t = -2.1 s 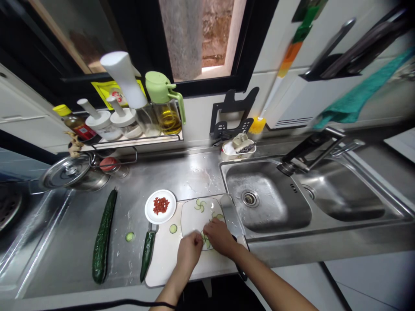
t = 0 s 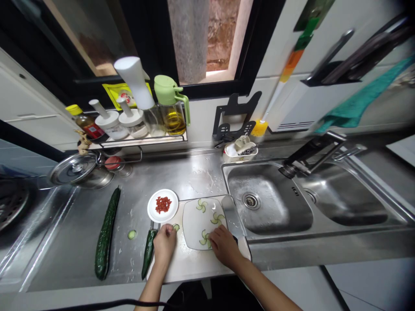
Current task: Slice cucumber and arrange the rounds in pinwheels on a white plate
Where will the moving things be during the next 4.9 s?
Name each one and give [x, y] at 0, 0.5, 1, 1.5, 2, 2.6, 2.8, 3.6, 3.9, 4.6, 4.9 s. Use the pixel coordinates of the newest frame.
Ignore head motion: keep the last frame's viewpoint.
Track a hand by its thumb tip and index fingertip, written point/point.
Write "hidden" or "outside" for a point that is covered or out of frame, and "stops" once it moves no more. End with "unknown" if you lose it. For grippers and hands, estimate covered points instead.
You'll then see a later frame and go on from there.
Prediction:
thin cucumber slice: [176, 227] [189, 232] [194, 231] [191, 229] [187, 225] [187, 225] [187, 225] [186, 225] [186, 225] [186, 225] hidden
thin cucumber slice: hidden hidden [175, 228] hidden hidden hidden hidden [175, 227] [176, 227] [188, 232] [190, 233]
left hand: [174, 228]/[172, 231] [189, 230]/[186, 230] unknown
right hand: [211, 238]/[211, 242] [199, 233]/[196, 233] [199, 232]/[196, 233] [201, 226]/[199, 226] [198, 220]/[195, 222] [195, 218]/[193, 221] [195, 218]/[193, 221] [200, 229]/[197, 231] [199, 231]/[196, 233] [193, 233]/[191, 236] [196, 235]/[192, 235]

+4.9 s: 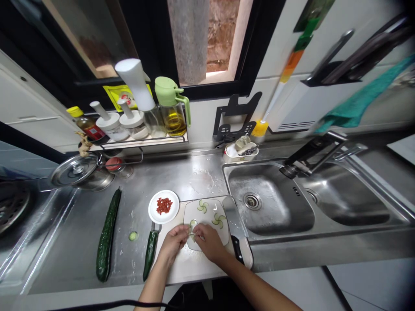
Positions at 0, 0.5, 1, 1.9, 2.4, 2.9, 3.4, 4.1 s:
thin cucumber slice: [191, 234] [190, 224] stops
left hand: [189, 229]/[189, 228] [187, 221]/[188, 221] [186, 220]/[190, 220] [187, 219]/[189, 219] [185, 217]/[186, 220] [162, 217]/[163, 217] [165, 213]/[165, 211] [183, 222]/[185, 225]
right hand: [198, 237]/[194, 236] [198, 229]/[193, 231] [197, 227]/[193, 230] [196, 226]/[192, 230] [197, 226]/[193, 230] [200, 232]/[197, 236] [200, 235]/[196, 238] [201, 229]/[197, 232]

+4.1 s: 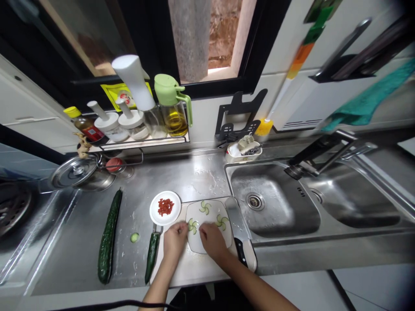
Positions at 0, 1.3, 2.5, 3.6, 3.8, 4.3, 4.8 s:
left hand: [185, 225]/[187, 227] [188, 228]/[190, 230] [160, 217]/[160, 217] [202, 210]/[204, 210] [204, 209]/[206, 210] [204, 209]/[206, 210] [197, 213]/[198, 209]
right hand: [204, 231]/[200, 234] [199, 228]/[194, 227] [202, 232]/[198, 233] [213, 216]/[209, 214] stops

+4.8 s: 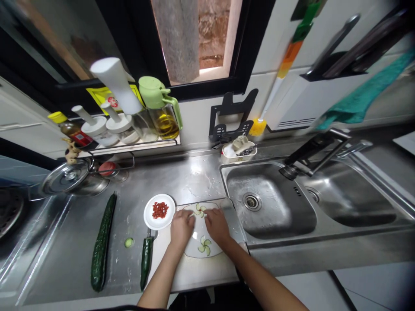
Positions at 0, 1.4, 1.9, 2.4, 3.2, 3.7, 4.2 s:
left hand: [190, 216]/[192, 212] [164, 219]/[165, 219] [212, 227]/[214, 228] [215, 227]/[216, 228] [209, 227]/[209, 227] [159, 219]/[161, 217] [156, 215]/[158, 213]
right hand: [208, 217]/[203, 214] [215, 227]/[210, 226] [226, 231]/[221, 229] [223, 230]/[217, 226] [223, 228]/[218, 224] [216, 230]/[211, 228] [216, 233]/[211, 231]

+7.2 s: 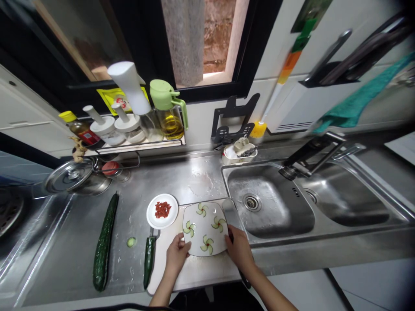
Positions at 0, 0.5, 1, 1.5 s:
left hand: [191, 240]/[187, 235] [192, 241]/[188, 237] [185, 240]/[182, 235] [180, 242]/[179, 235]
right hand: [229, 236]/[225, 228] [228, 233]/[225, 230] [222, 234]/[225, 226] [216, 236]/[220, 219]

